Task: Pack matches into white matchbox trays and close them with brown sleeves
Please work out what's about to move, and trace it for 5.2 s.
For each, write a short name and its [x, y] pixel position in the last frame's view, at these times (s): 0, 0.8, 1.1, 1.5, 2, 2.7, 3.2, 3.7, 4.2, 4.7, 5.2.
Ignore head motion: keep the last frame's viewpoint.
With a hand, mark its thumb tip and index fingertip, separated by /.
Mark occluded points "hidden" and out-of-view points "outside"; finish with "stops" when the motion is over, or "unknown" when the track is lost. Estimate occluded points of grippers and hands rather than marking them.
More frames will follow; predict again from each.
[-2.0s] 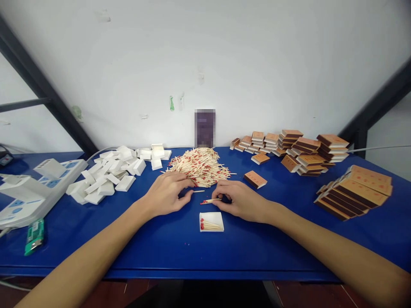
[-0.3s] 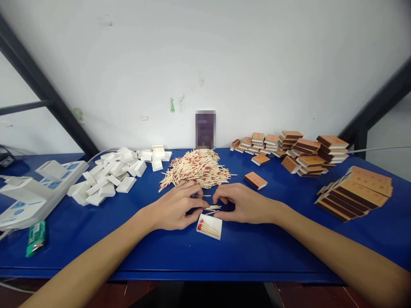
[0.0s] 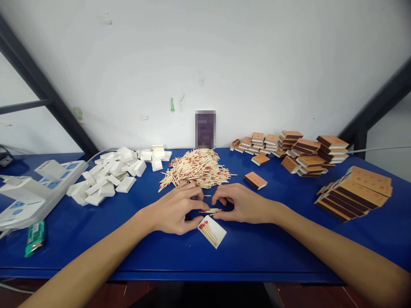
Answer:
single red-tipped match: hidden hidden hidden hidden hidden hidden hidden hidden [175, 176] [196, 184] [202, 186]
left hand: [202, 220]/[210, 213] [207, 224]/[206, 214] [197, 209]/[201, 207] [201, 209]/[202, 208] [187, 187]/[190, 187] [164, 181]/[160, 181] [164, 185]/[161, 188] [164, 178]/[161, 180] [175, 175]/[172, 178] [193, 190]/[192, 193] [201, 195]/[197, 198]
right hand: [215, 216]/[216, 209] [227, 207]/[219, 209] [227, 208]/[219, 209] [223, 209]/[217, 210] [226, 190]/[221, 189] [216, 196]/[207, 197] [216, 198]/[215, 201] [216, 199]/[215, 201] [215, 198]/[215, 201] [214, 198]/[215, 201] [209, 195]/[211, 193]

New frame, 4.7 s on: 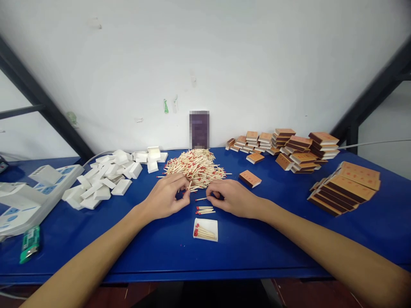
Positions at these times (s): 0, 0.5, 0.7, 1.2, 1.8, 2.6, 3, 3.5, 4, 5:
single red-tipped match: [190, 185] [195, 186] [196, 187] [198, 189] [200, 192] [199, 190] [202, 189] [203, 191] [204, 194] hidden
left hand: [187, 191]/[186, 194] [194, 195]/[190, 199] [196, 197]/[193, 199] [193, 195]/[193, 199] [195, 194]/[197, 196] [198, 192]/[198, 190] [192, 195]/[202, 189] [193, 193]/[200, 186] [192, 196]/[200, 191] [199, 205]/[199, 204]
right hand: [209, 198]/[209, 201] [202, 195]/[204, 194] [204, 189]/[203, 191] [209, 184]/[213, 184] [207, 193]/[202, 196] [204, 191]/[199, 193] [207, 193]/[205, 194] [205, 194]/[204, 197] [209, 195]/[205, 197] [205, 205]/[201, 205]

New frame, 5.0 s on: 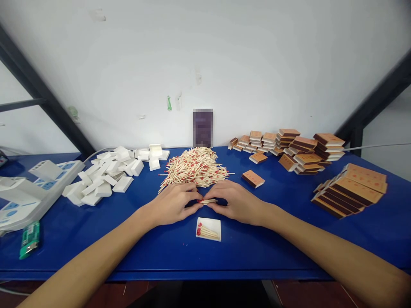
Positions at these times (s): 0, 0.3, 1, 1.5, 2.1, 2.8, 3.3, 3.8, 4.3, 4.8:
small bunch of red-tipped matches: [208, 202] [208, 201] [207, 201] [208, 225] [206, 223] hidden hidden hidden hidden hidden
left hand: [201, 204]/[202, 203] [201, 202]/[201, 202] [201, 204]/[201, 204] [202, 204]/[205, 199] [198, 197]/[198, 201] [194, 229]/[197, 219] [197, 220]/[187, 220] [197, 215]/[189, 221] [207, 226]/[201, 224] [190, 191]/[195, 186]
right hand: [208, 204]/[204, 204] [208, 204]/[207, 204] [209, 204]/[210, 207] [215, 233]/[215, 232] [219, 234]/[222, 238] [218, 221]/[210, 214] [214, 226]/[214, 219] [214, 226]/[215, 219] [222, 188]/[222, 187] [220, 191]/[219, 193]

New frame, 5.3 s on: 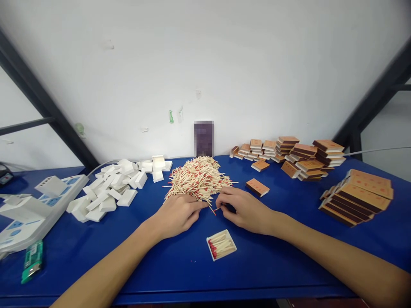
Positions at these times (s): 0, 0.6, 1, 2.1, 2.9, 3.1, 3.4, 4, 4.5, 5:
left hand: [198, 210]/[209, 207] [198, 208]/[208, 202] [196, 204]/[203, 197] [198, 207]/[202, 205] [199, 207]/[205, 207] [198, 206]/[203, 207] [197, 207]/[201, 208] [197, 214]/[209, 210] [200, 212]/[208, 211] [201, 211]/[206, 212]
right hand: [223, 207]/[219, 211] [219, 211]/[219, 214] [217, 206]/[208, 205] [217, 204]/[215, 204] [218, 205]/[217, 209] [221, 205]/[222, 210] [221, 207]/[225, 210] [216, 207]/[224, 210] [217, 209]/[210, 210] [218, 209]/[215, 212]

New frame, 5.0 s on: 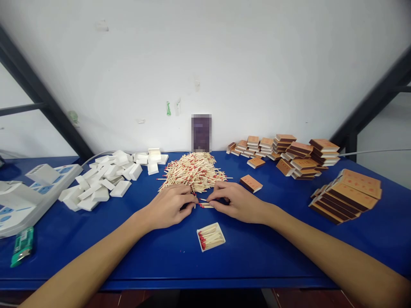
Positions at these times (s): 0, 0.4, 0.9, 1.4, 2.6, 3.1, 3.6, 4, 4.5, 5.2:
small bunch of red-tipped matches: [207, 204] [208, 206] [208, 208] [208, 214] [209, 218] stops
left hand: [193, 204]/[198, 205] [193, 206]/[200, 208] [192, 204]/[196, 206] [192, 203]/[197, 202] [190, 201]/[192, 203] [187, 202]/[190, 202] [191, 198]/[193, 201] [189, 199]/[190, 202] [186, 207]/[189, 210] [191, 202]/[193, 204]
right hand: [211, 203]/[207, 205] [212, 209]/[209, 207] [212, 208]/[210, 209] [212, 216]/[209, 216] [205, 204]/[199, 205] [209, 200]/[207, 200] [213, 200]/[208, 202] [208, 198]/[197, 200] [206, 201]/[200, 207] [207, 203]/[203, 207]

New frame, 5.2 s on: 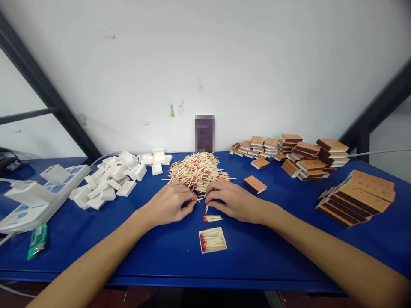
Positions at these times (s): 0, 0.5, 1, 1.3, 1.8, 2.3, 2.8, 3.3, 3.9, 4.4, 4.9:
left hand: [195, 202]/[196, 204] [196, 204]/[199, 206] [201, 201]/[204, 198] [198, 199]/[200, 197] [197, 193]/[194, 193] [198, 189]/[195, 191] [196, 192]/[209, 189] [201, 200]/[202, 201] [203, 204]/[205, 203] [202, 213]/[207, 208] [199, 218]/[209, 209]
right hand: [210, 203]/[207, 207] [210, 202]/[208, 204] [211, 201]/[209, 203] [217, 194]/[219, 198] [222, 196]/[224, 201] [216, 202]/[216, 205] [219, 205]/[219, 208] [213, 204]/[211, 209] [216, 201]/[212, 205] [217, 214]/[213, 209] [218, 207]/[213, 207]

